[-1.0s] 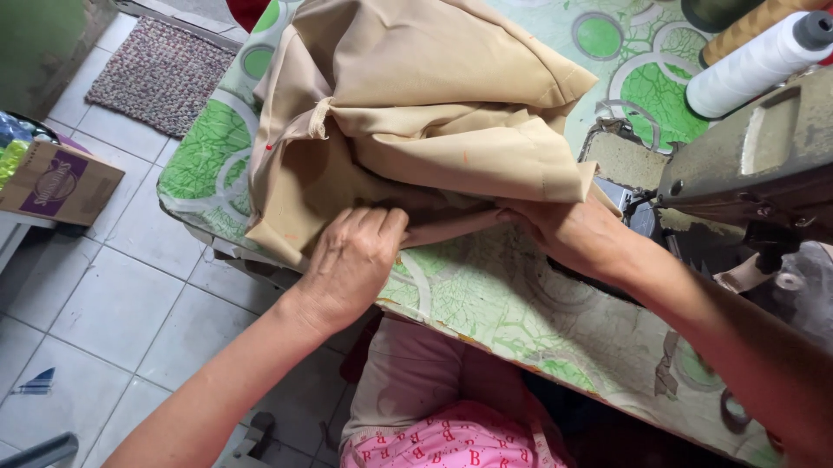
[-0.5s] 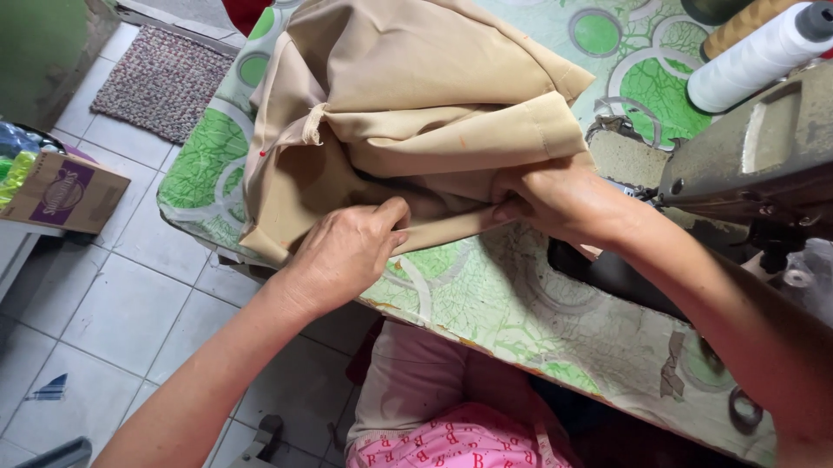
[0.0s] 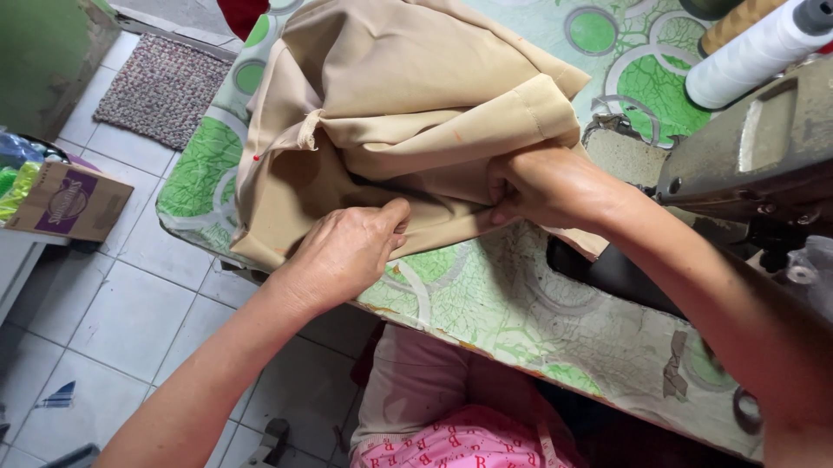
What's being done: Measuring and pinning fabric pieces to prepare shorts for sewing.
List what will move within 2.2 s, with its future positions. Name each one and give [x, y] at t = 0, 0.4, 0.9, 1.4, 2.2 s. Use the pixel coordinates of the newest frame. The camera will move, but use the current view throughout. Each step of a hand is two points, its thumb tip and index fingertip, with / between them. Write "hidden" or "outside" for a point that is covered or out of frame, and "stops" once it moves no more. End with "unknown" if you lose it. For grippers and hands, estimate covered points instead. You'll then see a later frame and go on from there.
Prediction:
left hand: [399, 241]/[399, 229] [426, 239]/[455, 215] [439, 252]/[473, 232] [459, 248]/[464, 243] [478, 253]/[477, 253]
right hand: [493, 227]/[503, 210] [491, 223]/[500, 208] [502, 211]/[504, 203] [510, 210]/[520, 201] [486, 191]/[487, 166]

